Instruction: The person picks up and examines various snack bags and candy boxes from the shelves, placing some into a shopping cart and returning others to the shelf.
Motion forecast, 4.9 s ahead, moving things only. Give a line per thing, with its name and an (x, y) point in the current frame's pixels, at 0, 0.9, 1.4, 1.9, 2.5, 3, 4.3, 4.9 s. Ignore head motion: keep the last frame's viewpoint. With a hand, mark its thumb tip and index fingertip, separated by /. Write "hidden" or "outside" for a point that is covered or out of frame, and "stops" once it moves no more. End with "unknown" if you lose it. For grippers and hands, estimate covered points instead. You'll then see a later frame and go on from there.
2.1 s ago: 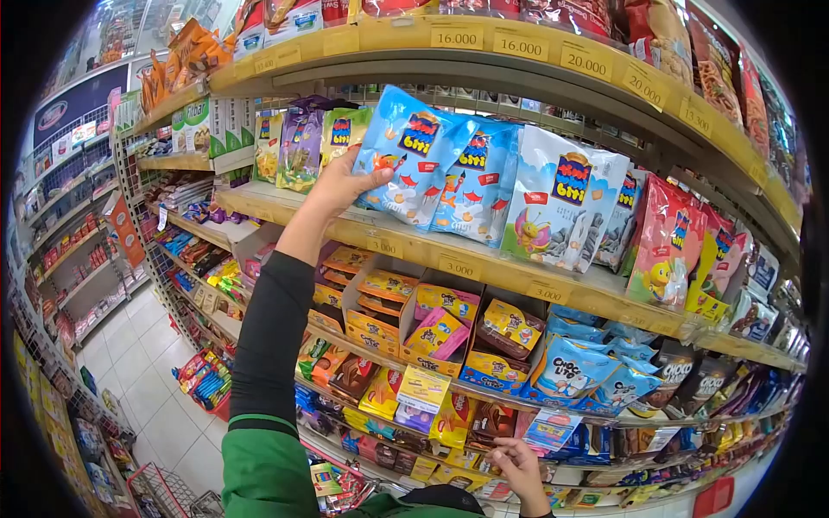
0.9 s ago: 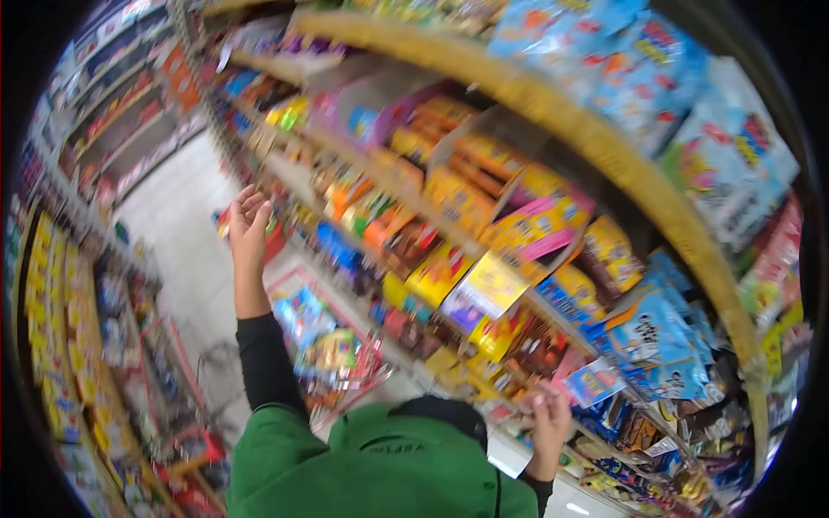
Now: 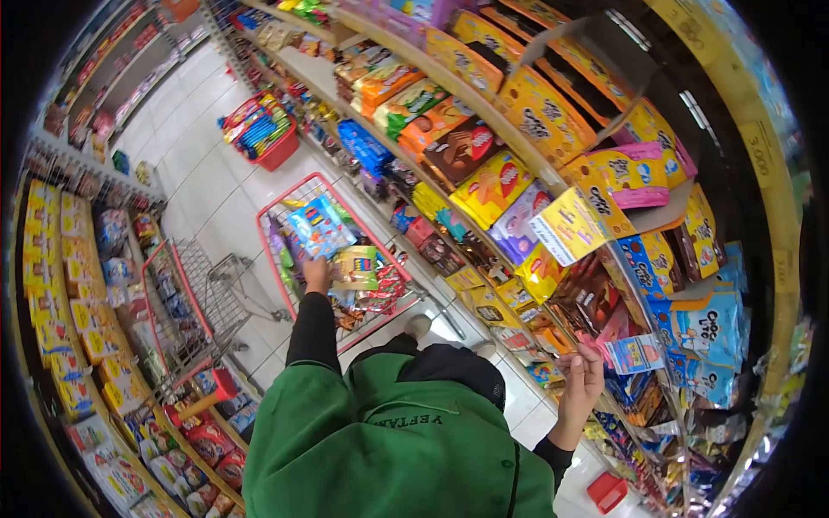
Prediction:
blue Tini Wini Biti snack bag: (319, 228) (328, 237) (365, 245) (578, 482) (536, 502) (540, 473) (681, 286) (696, 248)
left hand: (323, 255)/(324, 253) (339, 255)/(335, 251) (335, 277)/(347, 244) (518, 445)/(529, 439) (461, 485)/(455, 473) (458, 450)/(451, 443) (392, 275)/(391, 269) (397, 191)/(399, 182)
right hand: (578, 358)/(579, 347) (575, 376)/(575, 369) (568, 418)/(570, 408) (550, 484)/(561, 453) (515, 483)/(531, 457) (533, 455)/(522, 427) (681, 324)/(656, 287) (692, 296)/(665, 251)

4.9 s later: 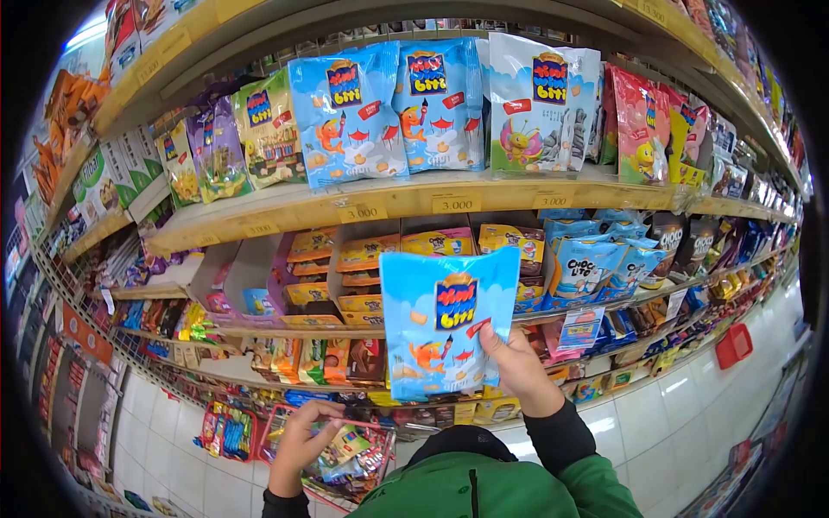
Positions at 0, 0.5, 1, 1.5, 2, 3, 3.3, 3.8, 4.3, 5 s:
blue Tini Wini Biti snack bag: (448, 324) (404, 353) (426, 346) (293, 124) (405, 90) (424, 108) (425, 108) (430, 114) stops
left hand: (339, 422)/(337, 417) (404, 381)/(376, 328) (422, 376)/(423, 337) (299, 164)/(280, 124) (415, 108)/(397, 88) (409, 141)/(355, 62) (391, 132)/(372, 69) (381, 132)/(363, 79) (390, 163)/(365, 118) (384, 164)/(363, 126)
right hand: (486, 328)/(459, 324) (440, 362)/(423, 348) (479, 363)/(450, 344) (531, 358)/(501, 336) (544, 356)/(517, 342) (523, 356)/(502, 346) (521, 357)/(503, 347) (516, 360)/(498, 349) (597, 172)/(619, 146) (534, 142)/(583, 111)

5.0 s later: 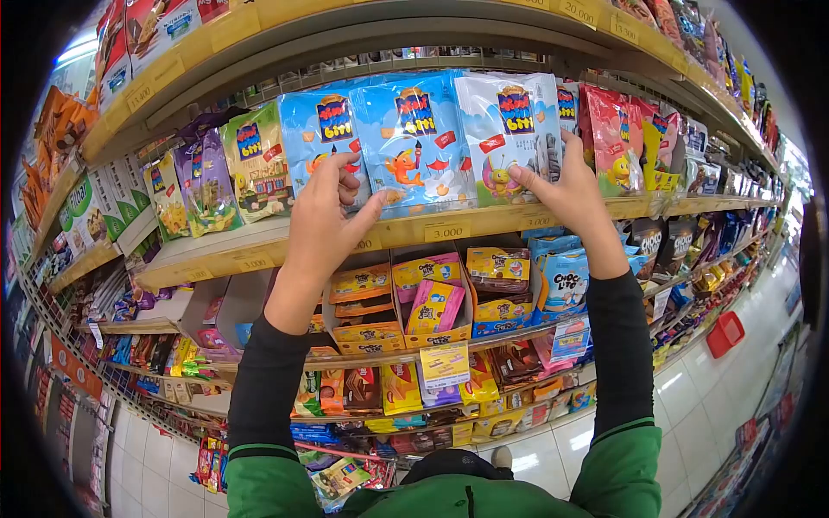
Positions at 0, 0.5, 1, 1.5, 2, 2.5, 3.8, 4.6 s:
green Tini Wini Biti snack bag: (343, 477) (343, 477) (343, 477) (343, 477) (339, 471) (301, 458) (404, 434) (401, 416)
left hand: (379, 197)/(357, 160) (260, 311)/(236, 282) (257, 467)/(248, 459) (319, 496)/(317, 499) (329, 483)/(331, 486) (291, 479)/(291, 468) (358, 423)/(375, 425) (355, 419)/(365, 407)
right hand: (518, 168)/(561, 134) (575, 245)/(608, 200) (560, 346)/(567, 325) (574, 342)/(582, 327) (583, 342)/(591, 329) (544, 361)/(544, 351) (430, 400)/(421, 401) (433, 413)/(432, 401)

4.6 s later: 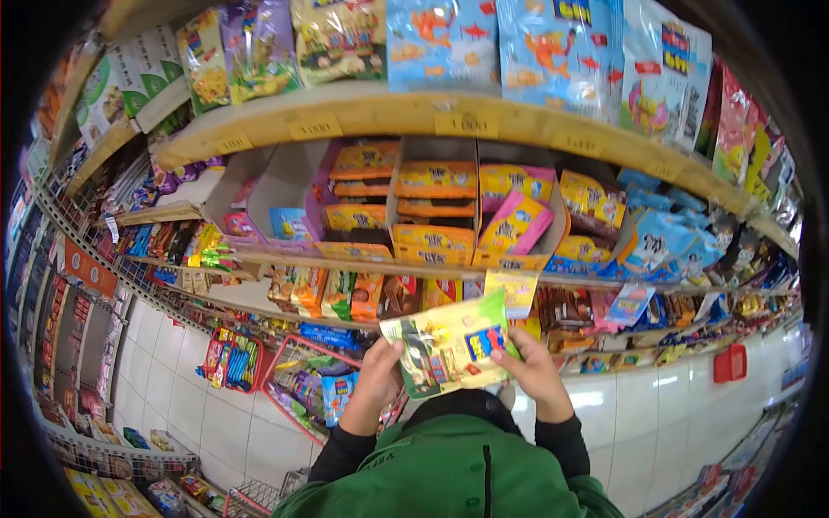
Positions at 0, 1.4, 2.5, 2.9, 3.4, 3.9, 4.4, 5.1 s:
green Tini Wini Biti snack bag: (449, 344) (230, 4) (328, 19) stops
left hand: (399, 342)/(411, 328) (211, 39)/(210, 27) (299, 60)/(250, 14) (283, 52)/(241, 22) (241, 52)/(193, 44) (174, 387)/(167, 397) (303, 415)/(293, 412) (334, 411)/(337, 410)
right hand: (494, 353)/(492, 336) (599, 324)/(608, 299) (610, 330)/(617, 312) (608, 329)/(615, 311) (613, 333)/(619, 316) (627, 330)/(630, 316) (615, 322)/(618, 306) (628, 323)/(631, 312)

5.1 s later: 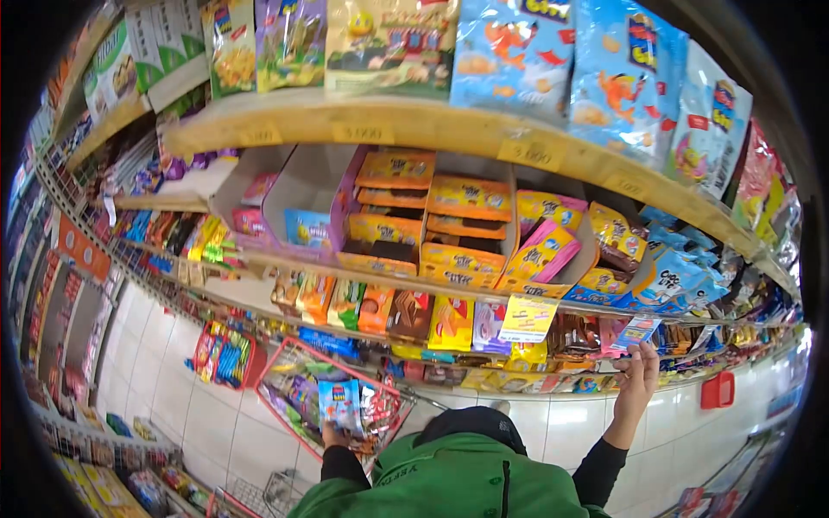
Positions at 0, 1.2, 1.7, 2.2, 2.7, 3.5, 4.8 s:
blue Tini Wini Biti snack bag: (341, 405) (343, 329) (480, 349) (504, 355) (511, 373) (494, 341) (495, 12)
left hand: (329, 419)/(332, 418) (258, 420)/(308, 368) (342, 431)/(429, 401) (427, 384)/(437, 351) (468, 407)/(479, 383) (486, 376)/(478, 346) (542, 33)/outside
right hand: (639, 354)/(642, 343) (473, 418)/(459, 399) (504, 377)/(474, 352) (517, 373)/(514, 345) (526, 385)/(515, 367) (536, 386)/(532, 380) (578, 364)/(575, 358)

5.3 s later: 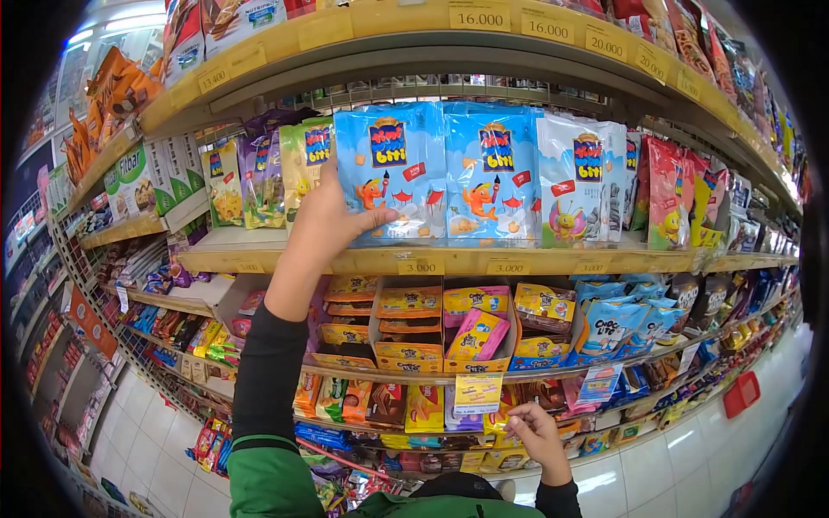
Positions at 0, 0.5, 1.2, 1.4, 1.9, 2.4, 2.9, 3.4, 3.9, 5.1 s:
green Tini Wini Biti snack bag: hidden hidden hidden hidden hidden hidden (305, 515) (309, 511) (306, 480) (441, 510)
left hand: (391, 215)/(344, 164) (383, 214)/(342, 156) (349, 220)/(344, 215) (348, 222)/(342, 218) (293, 245)/(275, 214) (212, 470)/(203, 470) (291, 515)/outside (306, 512)/(306, 509) (283, 495)/(287, 483) (425, 481)/(448, 475)
right hand: (513, 420)/(511, 416) (510, 425)/(508, 420) (501, 427)/(499, 422) (502, 428)/(500, 423) (508, 429)/(509, 425) (515, 430)/(515, 427) (494, 431)/(495, 427) (500, 435)/(500, 432) (468, 458)/(465, 455) outside/(473, 510)

